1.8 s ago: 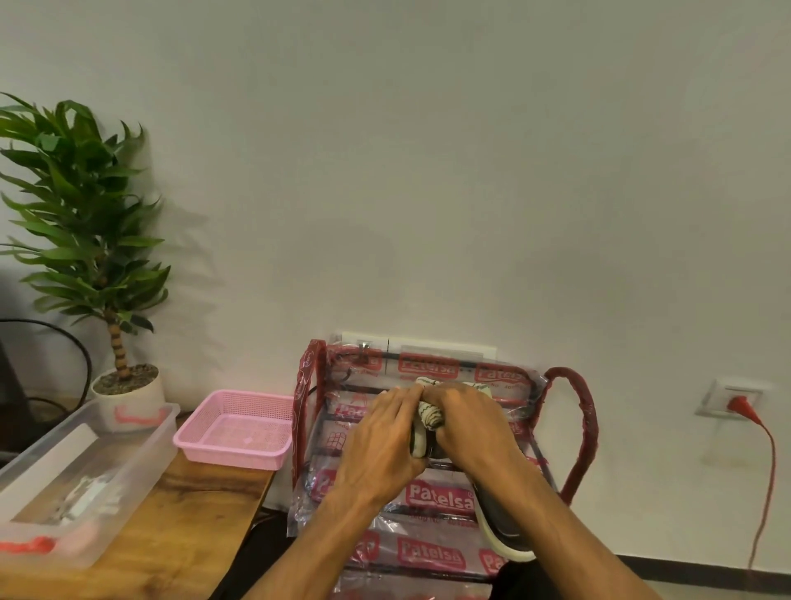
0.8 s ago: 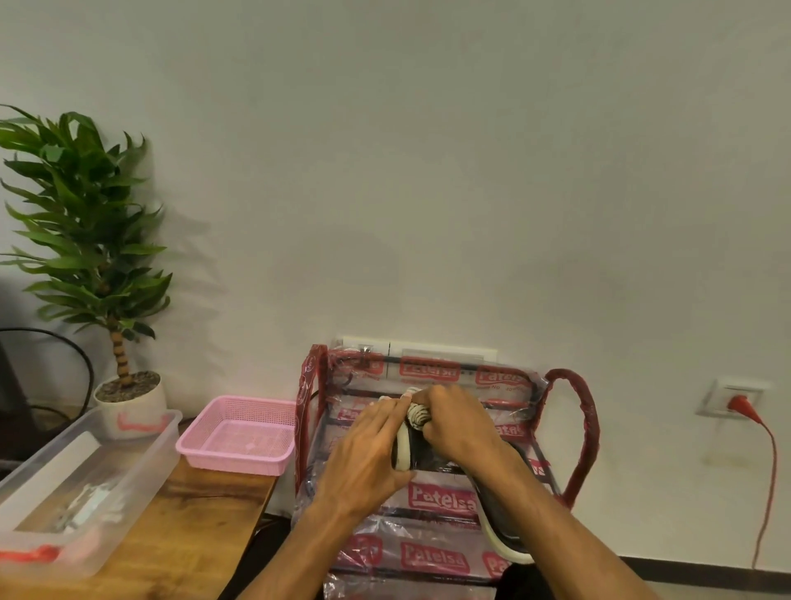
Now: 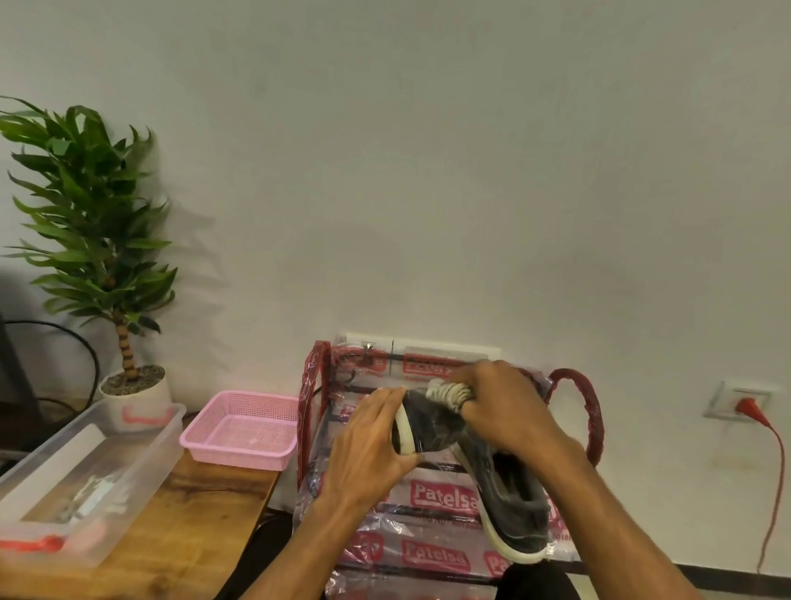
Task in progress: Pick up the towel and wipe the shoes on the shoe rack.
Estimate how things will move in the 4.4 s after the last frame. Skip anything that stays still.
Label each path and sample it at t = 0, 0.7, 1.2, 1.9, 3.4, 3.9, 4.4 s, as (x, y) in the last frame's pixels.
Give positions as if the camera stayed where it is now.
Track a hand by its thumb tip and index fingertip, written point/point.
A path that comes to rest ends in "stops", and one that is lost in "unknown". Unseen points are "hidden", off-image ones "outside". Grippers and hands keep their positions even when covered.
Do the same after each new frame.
checked cream towel: (452, 395) (425, 388) (486, 393) (484, 376) (433, 415) (450, 389) (428, 410)
grey-green sneaker with white sole: (424, 422) (406, 415) (434, 409) (421, 400) (413, 412) (424, 385) (398, 405)
left hand: (428, 457)/(400, 383) (429, 438)/(403, 376) (441, 435)/(411, 371) (428, 425)/(395, 367) (434, 455)/(407, 364) (438, 421)/(425, 348) (435, 441)/(387, 370)
right hand: (453, 402)/(438, 392) (420, 411)/(409, 398) (495, 401)/(474, 380) (463, 446)/(462, 395) (447, 447)/(423, 394) (461, 418)/(444, 367) (440, 429)/(417, 389)

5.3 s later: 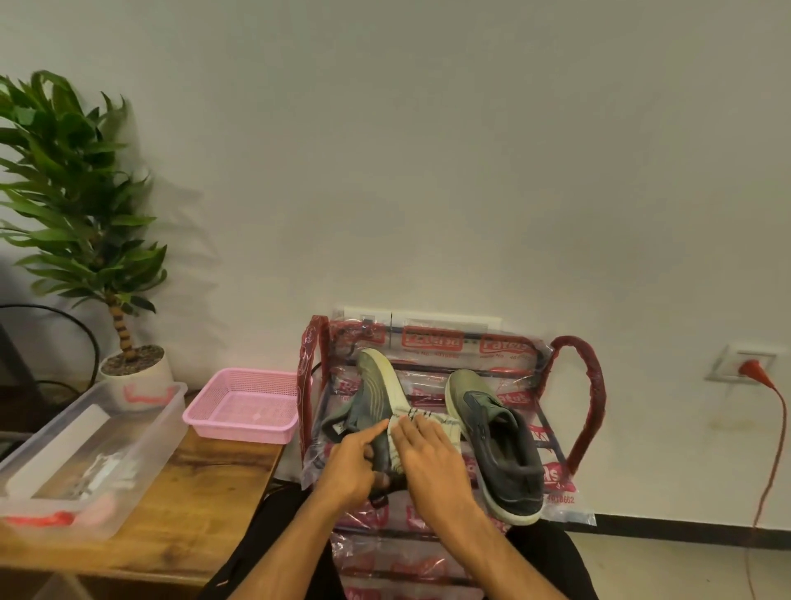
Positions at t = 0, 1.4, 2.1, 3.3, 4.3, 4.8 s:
checked cream towel: (426, 430) (439, 434) (429, 437) (444, 448) (423, 381) (377, 396)
grey-green sneaker with white sole: (374, 411) (380, 408) (377, 413) (382, 410) (379, 380) (334, 385)
left hand: (377, 487)/(387, 421) (393, 479)/(403, 413) (405, 495)/(385, 410) (396, 475)/(405, 421) (347, 373)/(373, 349) (353, 428)/(320, 372)
right hand: (412, 507)/(402, 443) (438, 511)/(417, 445) (430, 514)/(407, 454) (462, 496)/(428, 443) (415, 374)/(396, 367) (378, 403)/(354, 393)

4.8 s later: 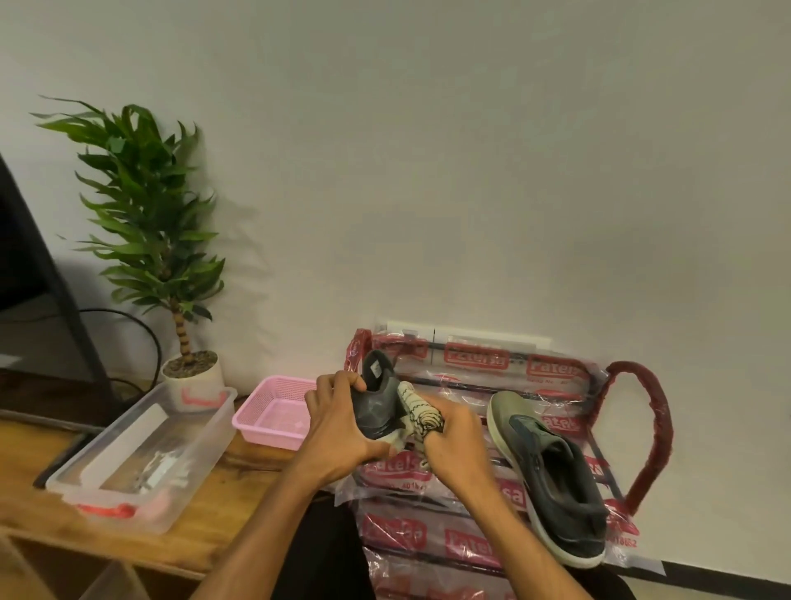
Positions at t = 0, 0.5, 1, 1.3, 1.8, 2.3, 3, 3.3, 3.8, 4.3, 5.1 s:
checked cream towel: (421, 416) (408, 435) (455, 420) (469, 440) (462, 459) (478, 462) (490, 476) (492, 479) (475, 473) (484, 479) (504, 461)
grey-green sneaker with white sole: (378, 402) (377, 431) (415, 424) (418, 434) (418, 431) (415, 431) (420, 433) (420, 434) (416, 431) (419, 431) (423, 431)
left hand: (396, 447)/(365, 387) (369, 434)/(358, 417) (410, 438)/(410, 423) (428, 480)/(432, 455) (429, 486)/(442, 426) (433, 519)/(443, 430) (443, 514)/(451, 430) (442, 518)/(450, 431) (443, 517)/(449, 432) (442, 516)/(449, 429) (447, 512)/(446, 428)
right hand: (422, 423)/(399, 412) (416, 450)/(392, 418) (465, 437)/(444, 414) (478, 462)/(454, 435) (476, 481)/(449, 438) (485, 529)/(462, 467) (493, 543)/(477, 475) (487, 549)/(469, 483) (467, 543)/(449, 479) (474, 541)/(455, 490) (505, 501)/(479, 464)

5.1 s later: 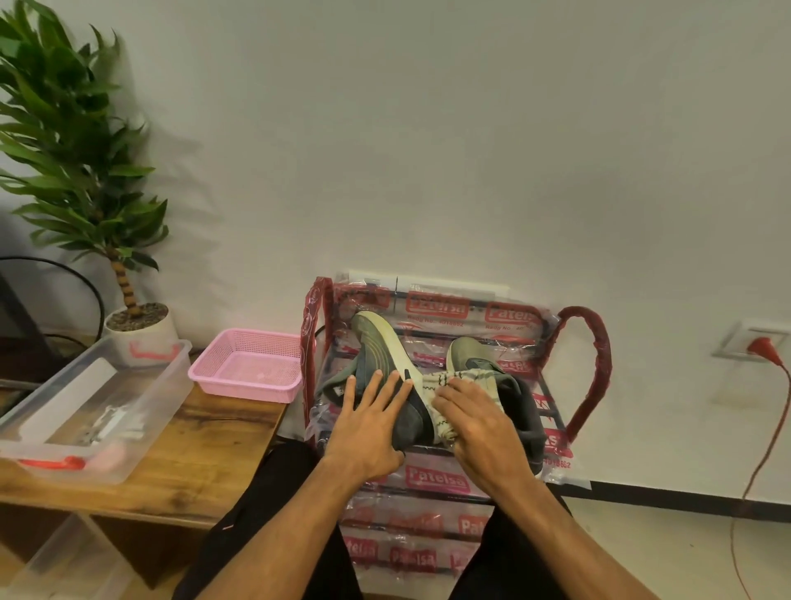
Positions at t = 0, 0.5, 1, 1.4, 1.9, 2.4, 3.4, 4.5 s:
checked cream towel: (460, 397) (439, 407) (446, 403) (450, 397) (469, 385) (445, 367) (440, 374) (420, 380)
grey-green sneaker with white sole: (384, 374) (377, 370) (380, 369) (389, 369) (405, 373) (392, 362) (392, 364) (383, 374)
left hand: (406, 446)/(406, 370) (402, 449)/(399, 397) (404, 436)/(403, 388) (416, 431)/(410, 389) (404, 388)/(401, 352) (405, 373)/(397, 341) (405, 363)/(389, 341) (398, 373)/(379, 357)
right hand: (459, 433)/(436, 401) (446, 443)/(416, 409) (450, 434)/(426, 400) (457, 440)/(434, 392) (467, 430)/(449, 379) (435, 427)/(421, 372) (429, 428)/(420, 363) (439, 400)/(418, 352)

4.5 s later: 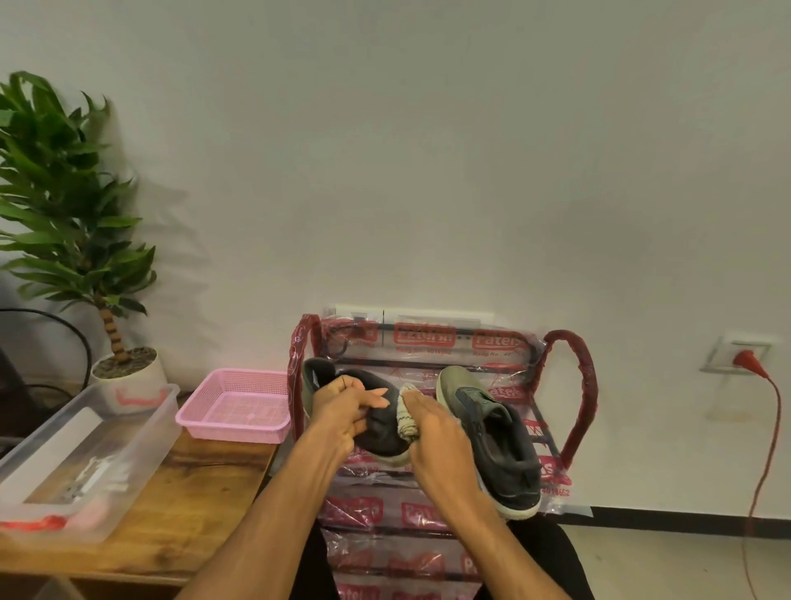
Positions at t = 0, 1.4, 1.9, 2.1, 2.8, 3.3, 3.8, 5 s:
checked cream towel: (408, 414) (426, 451) (442, 441) (411, 446) (452, 429) (445, 429) (442, 430) (432, 421)
grey-green sneaker with white sole: (370, 411) (376, 437) (386, 425) (383, 424) (402, 436) (401, 435) (400, 434) (392, 423)
left hand: (386, 409)/(365, 393) (385, 460)/(403, 420) (361, 446)/(387, 396) (362, 445)/(386, 397) (398, 390)/(402, 359) (388, 399)/(414, 377) (383, 402)/(411, 379) (382, 398)/(382, 401)
right hand: (427, 435)/(404, 386) (437, 457)/(434, 456) (443, 431)/(438, 447) (423, 463)/(406, 460) (450, 422)/(442, 438) (446, 436)/(425, 426) (448, 442)/(425, 426) (432, 426)/(410, 401)

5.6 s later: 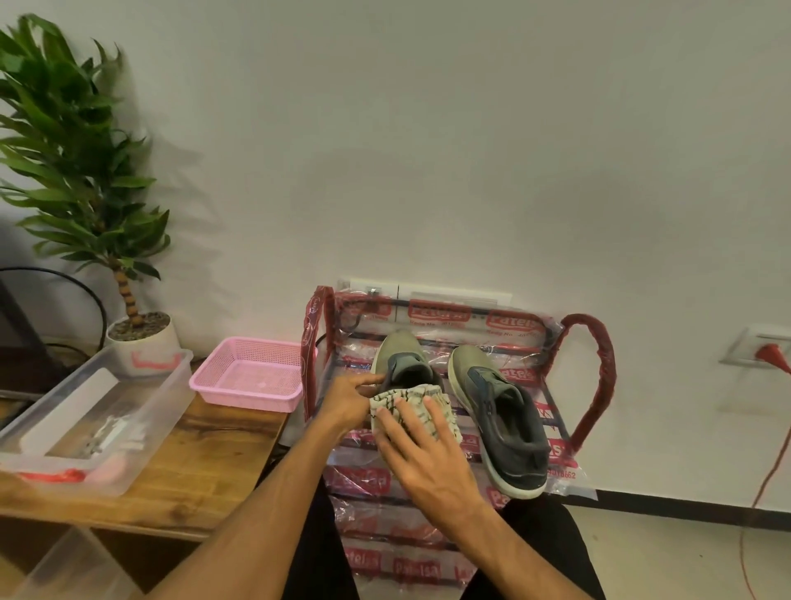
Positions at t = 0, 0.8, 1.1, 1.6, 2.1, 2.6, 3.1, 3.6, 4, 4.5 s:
checked cream towel: (417, 411) (427, 422) (427, 414) (473, 366) (453, 364) (437, 382) (510, 341) (576, 394) (564, 408) (523, 407)
grey-green sneaker with white sole: (404, 384) (408, 379) (408, 376) (410, 401) (407, 403) (395, 402) (388, 401) stops
grey-green sneaker with white sole: (501, 419) (501, 419) (501, 419) (501, 419) (501, 419) (501, 419) (501, 419) (506, 420) (498, 420) (461, 411)
left hand: (385, 408)/(393, 383) (397, 396)/(402, 384) (397, 390)/(399, 396) (390, 398)/(397, 374) (396, 379)/(389, 375) (381, 371)/(381, 373) (444, 353)/(438, 330) (509, 403)/(506, 366) (478, 393)/(496, 368) (450, 380)/(461, 362)
right hand: (403, 451)/(384, 423) (407, 479)/(402, 441) (392, 460)/(403, 446) (478, 383)/(459, 363) (456, 382)/(448, 341) (450, 397)/(428, 378) (518, 338)/(505, 318) (576, 377)/(569, 370) (569, 399)/(557, 387) (529, 402)/(513, 386)

